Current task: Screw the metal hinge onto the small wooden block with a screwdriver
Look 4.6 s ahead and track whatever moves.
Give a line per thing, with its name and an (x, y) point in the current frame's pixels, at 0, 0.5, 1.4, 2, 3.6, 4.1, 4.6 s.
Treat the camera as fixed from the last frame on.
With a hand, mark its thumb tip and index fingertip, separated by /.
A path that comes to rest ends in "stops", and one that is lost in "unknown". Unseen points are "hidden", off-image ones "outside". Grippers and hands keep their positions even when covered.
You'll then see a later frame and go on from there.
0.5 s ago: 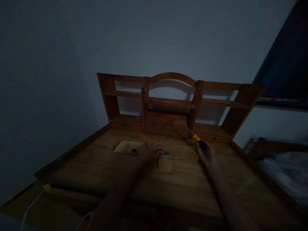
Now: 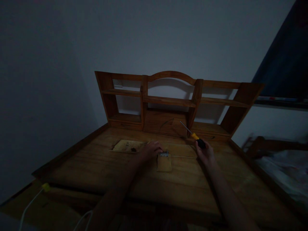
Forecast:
yellow and black screwdriver: (195, 137) (195, 137) (195, 137) (195, 137) (193, 137) (190, 138) (186, 139)
small metal screw: hidden hidden hidden (161, 144) hidden (104, 139) (104, 139)
left hand: (162, 150)/(162, 151) (162, 150)/(162, 151) (162, 151)/(163, 152) (162, 145)/(160, 146) (124, 133)/(122, 132) (168, 151)/(169, 151) (166, 150)/(168, 154)

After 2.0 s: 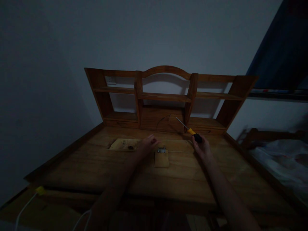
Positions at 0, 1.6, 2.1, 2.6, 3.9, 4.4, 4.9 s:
yellow and black screwdriver: (192, 132) (190, 132) (186, 133) (182, 134) (179, 139) (174, 143) (174, 143)
small wooden block with metal hinge: (162, 158) (162, 158) (161, 159) (161, 159) (166, 155) (165, 152) (167, 147)
small metal screw: (157, 141) hidden (98, 138) stops
left hand: (159, 141)/(157, 143) (120, 132)/(118, 131) (166, 147)/(166, 147) (164, 146)/(166, 150) (166, 143)/(166, 143) (165, 140)/(165, 140) (164, 140)/(164, 139)

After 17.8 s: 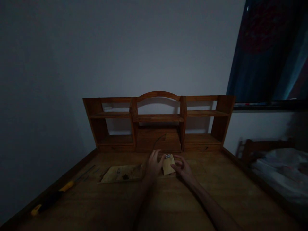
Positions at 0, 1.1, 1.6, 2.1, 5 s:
small wooden block with metal hinge: (168, 165) (173, 163) (172, 163) (172, 162) (178, 163)
left hand: (164, 153)/(163, 150) (168, 161)/(169, 157) (167, 161)/(169, 158) (170, 163)/(173, 161) (169, 166)/(176, 160)
right hand: (173, 164)/(175, 157) (173, 167)/(171, 159) (172, 168)/(170, 160) (170, 170)/(169, 165) (172, 169)/(174, 157)

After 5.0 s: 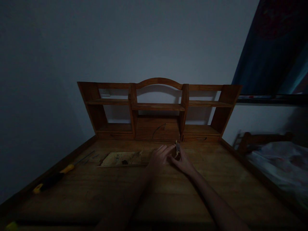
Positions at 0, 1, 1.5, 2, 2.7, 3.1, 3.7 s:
left hand: (168, 154)/(175, 148) (161, 144)/(163, 142) (172, 151)/(172, 150) (171, 152)/(172, 151) (169, 150)/(171, 152) stops
right hand: (171, 157)/(173, 146) (175, 149)/(173, 149) (175, 152)/(172, 150) (173, 154)/(171, 152) stops

